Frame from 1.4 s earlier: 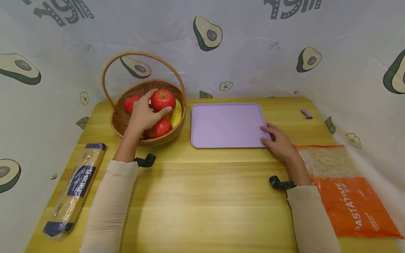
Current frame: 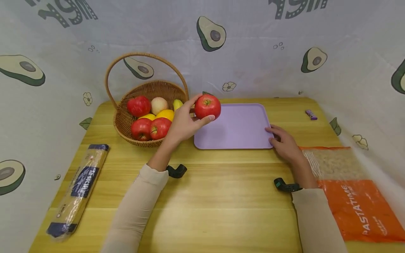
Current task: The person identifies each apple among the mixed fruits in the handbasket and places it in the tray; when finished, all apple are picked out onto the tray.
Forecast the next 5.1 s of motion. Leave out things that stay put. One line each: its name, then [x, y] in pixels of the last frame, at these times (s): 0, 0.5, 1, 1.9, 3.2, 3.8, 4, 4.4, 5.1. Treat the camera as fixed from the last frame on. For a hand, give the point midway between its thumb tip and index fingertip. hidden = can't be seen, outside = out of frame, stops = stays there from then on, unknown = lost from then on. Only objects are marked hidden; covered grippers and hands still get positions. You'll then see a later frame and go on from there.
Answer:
red apple: [208, 108] [217, 109] stops
left hand: [215, 105] [224, 106] [220, 105] [223, 108] [167, 102] [150, 101] [147, 101] stops

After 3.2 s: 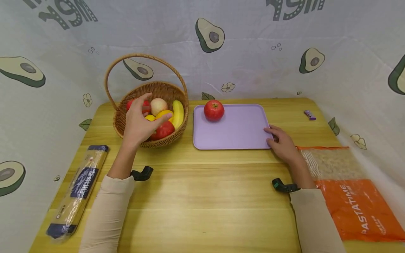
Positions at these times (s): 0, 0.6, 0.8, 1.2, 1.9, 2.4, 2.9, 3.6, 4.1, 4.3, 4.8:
red apple: [139, 107] [139, 107] [139, 107] [141, 107] [140, 106] [141, 106] [142, 106] [150, 103] [162, 102] [170, 104] [201, 107]
left hand: [167, 103] [149, 102] [147, 102] [147, 101] [146, 101] [146, 102] [148, 101] [156, 98] [169, 98] [179, 100] [210, 102]

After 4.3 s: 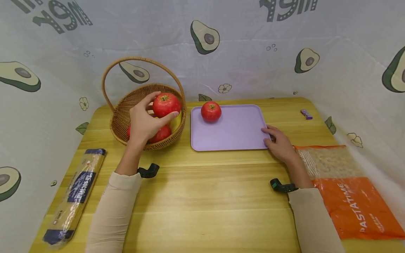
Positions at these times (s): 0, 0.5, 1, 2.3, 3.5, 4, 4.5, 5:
red apple: [166, 106] [196, 108] [218, 110] [238, 111] stops
left hand: [175, 101] [206, 103] [228, 105] [246, 107] [232, 112] [193, 119] [167, 124] [165, 126]

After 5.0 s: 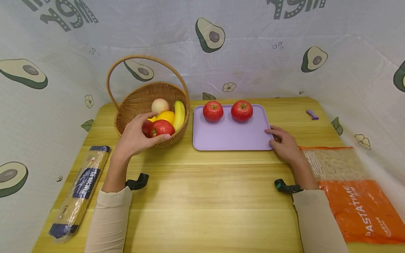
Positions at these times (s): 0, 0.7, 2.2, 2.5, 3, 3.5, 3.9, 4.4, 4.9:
red apple: [163, 130] [163, 129] [160, 122] [161, 118] [169, 113] [194, 113] [211, 120] [213, 121] [215, 125]
left hand: [168, 124] [173, 126] [169, 119] [171, 115] [181, 109] [207, 110] [224, 115] [225, 116] [226, 120]

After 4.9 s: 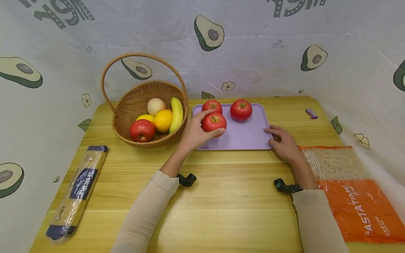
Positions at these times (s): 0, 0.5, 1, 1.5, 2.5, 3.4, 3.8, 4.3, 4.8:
left hand: [225, 119] [224, 122] [222, 124] [216, 125] [165, 115] [158, 120] [156, 123] [156, 125] [153, 127]

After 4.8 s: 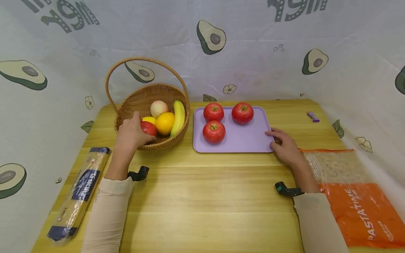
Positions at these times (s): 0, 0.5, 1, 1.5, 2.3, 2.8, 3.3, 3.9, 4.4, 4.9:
red apple: [147, 130] [148, 127] [148, 126] [147, 124] [150, 119] [167, 116] [202, 117] [231, 122] [243, 125] [246, 128]
left hand: [155, 129] [157, 126] [159, 124] [155, 122] [159, 114] [178, 109] [215, 110] [245, 116] [256, 119] [258, 123]

